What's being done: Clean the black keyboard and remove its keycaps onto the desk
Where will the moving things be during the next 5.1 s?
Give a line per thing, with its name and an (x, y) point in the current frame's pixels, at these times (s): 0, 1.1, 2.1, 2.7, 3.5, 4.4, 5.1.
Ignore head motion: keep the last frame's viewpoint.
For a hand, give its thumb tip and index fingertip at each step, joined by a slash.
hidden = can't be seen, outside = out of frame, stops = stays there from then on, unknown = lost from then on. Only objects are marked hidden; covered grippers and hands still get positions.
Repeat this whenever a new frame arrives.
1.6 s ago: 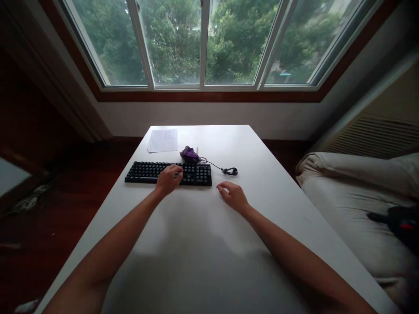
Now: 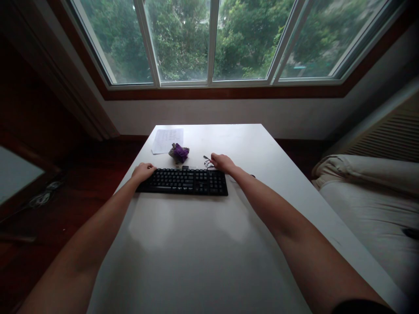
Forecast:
black keyboard: (181, 181) (206, 195) stops
small light-colored cleaning brush: (209, 160) (204, 181) (172, 178) (171, 178) (178, 179) (196, 181) (214, 181)
left hand: (156, 168)/(154, 169) (160, 191)/(159, 182) (164, 195)/(164, 183) (163, 195)/(163, 183) (164, 194)/(165, 184) (172, 197)/(173, 184) (206, 207)/(209, 190)
right hand: (211, 162)/(212, 161) (206, 183)/(200, 180) (177, 180)/(172, 179) (181, 180)/(173, 177) (189, 182)/(180, 178) (206, 183)/(196, 179) (226, 186)/(216, 180)

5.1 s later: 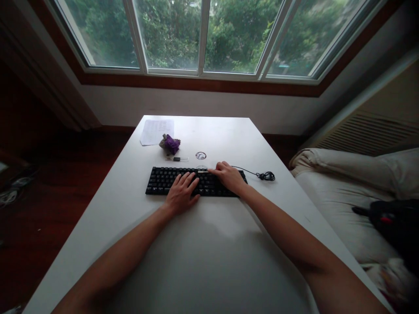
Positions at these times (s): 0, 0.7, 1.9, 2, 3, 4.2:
small light-colored cleaning brush: (206, 171) (226, 173) (254, 175) (251, 174) (253, 178) (218, 175)
left hand: (199, 195)/(202, 179) (197, 195)/(200, 179) (215, 196)/(220, 185) (215, 196)/(221, 186) (214, 195)/(221, 186) (168, 191)/(166, 174)
right hand: (217, 174)/(208, 170) (237, 176)/(228, 172) (264, 178)/(255, 175) (259, 177)/(250, 174) (261, 181)/(252, 177) (228, 176)/(219, 174)

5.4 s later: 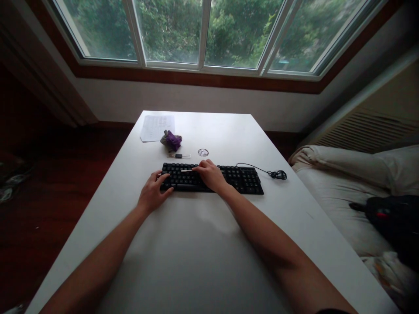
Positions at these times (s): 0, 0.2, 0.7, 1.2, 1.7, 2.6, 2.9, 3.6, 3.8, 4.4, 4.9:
small light-colored cleaning brush: (190, 170) (190, 170) (177, 169) (172, 171) (175, 173) (207, 176) (219, 176) (240, 179) (235, 177) (248, 179) (254, 179)
left hand: (171, 188)/(169, 175) (171, 187)/(169, 174) (170, 184)/(169, 174) (166, 182)/(162, 168) (166, 182)/(166, 172) (176, 189)/(180, 175) (181, 191)/(185, 176) (197, 192)/(203, 179) (206, 192)/(210, 180) (248, 222)/(264, 220) (255, 244)/(279, 238)
right hand: (199, 171)/(192, 170) (200, 171)/(193, 170) (186, 169)/(181, 169) (182, 173)/(178, 173) (183, 176)/(179, 176) (217, 178)/(211, 177) (229, 179)/(222, 178) (252, 181)/(244, 180) (247, 180)/(238, 178) (258, 182)/(251, 180) (265, 181)/(260, 180)

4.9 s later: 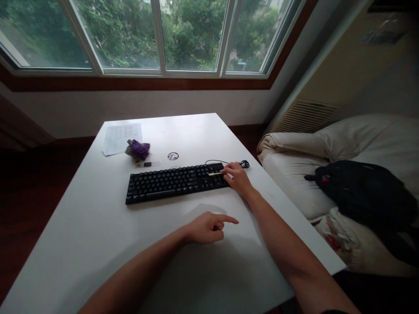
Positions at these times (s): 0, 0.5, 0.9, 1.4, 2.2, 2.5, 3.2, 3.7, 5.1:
small light-colored cleaning brush: (217, 174) (221, 171) (225, 172) (227, 172) (235, 175) (230, 175) (230, 174) (226, 176) (196, 180)
left hand: (219, 235)/(238, 223) (207, 203)/(213, 200) (206, 200)/(210, 190) (207, 200)/(210, 190) (208, 202)/(210, 194) (208, 201)/(211, 194) (208, 201)/(210, 195) (195, 198)/(200, 191) (129, 187)/(129, 181)
right hand: (226, 174)/(222, 174) (224, 171)/(226, 173) (230, 167)/(232, 172) (233, 167)/(234, 172) (237, 169)/(241, 175) (231, 168)/(236, 175) (231, 168)/(238, 174) (230, 166)/(235, 172) (205, 178)/(199, 178)

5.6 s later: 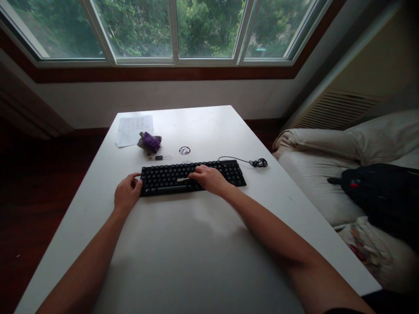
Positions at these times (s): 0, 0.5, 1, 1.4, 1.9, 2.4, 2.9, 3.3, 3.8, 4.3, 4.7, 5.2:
small light-colored cleaning brush: (185, 179) (153, 182) (169, 184) (173, 184) (186, 182) (170, 185) (154, 187) (182, 185) (225, 181) (249, 180) (249, 177) (257, 184)
left hand: (140, 181)/(140, 175) (139, 183)/(141, 175) (143, 183)/(144, 175) (145, 187)/(145, 176) (144, 188)/(145, 176) (144, 187)/(145, 176) (145, 184)/(146, 176) stops
right hand: (196, 179)/(190, 178) (163, 181)/(159, 182) (180, 183)/(177, 183) (182, 185)/(181, 184) (198, 184)/(192, 181) (185, 186)/(179, 186) (164, 189)/(162, 190) (196, 186)/(190, 186) (240, 184)/(230, 181) (261, 181)/(252, 179) (262, 181)/(255, 178) (269, 186)/(262, 185)

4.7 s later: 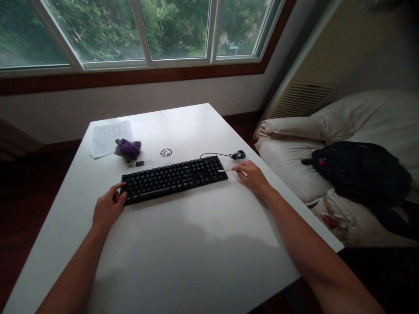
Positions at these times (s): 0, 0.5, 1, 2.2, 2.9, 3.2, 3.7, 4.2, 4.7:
small light-colored cleaning brush: (227, 170) (235, 176) (218, 181) (211, 183) (166, 194) (142, 200) (125, 205) (141, 200) (162, 181)
left hand: (125, 193)/(125, 185) (126, 193)/(125, 184) (125, 193)/(125, 184) (124, 193)/(125, 185) (123, 193)/(123, 185) (118, 192)/(122, 184) (114, 190)/(122, 185) (119, 191)/(122, 184) (119, 193)/(122, 186)
right hand: (239, 171)/(232, 170) (245, 176)/(239, 175) (229, 180)/(224, 180) (219, 183)/(220, 184) (176, 191)/(179, 193) (155, 197)/(156, 198) (137, 203)/(137, 204) (154, 198)/(155, 199) (171, 181)/(172, 182)

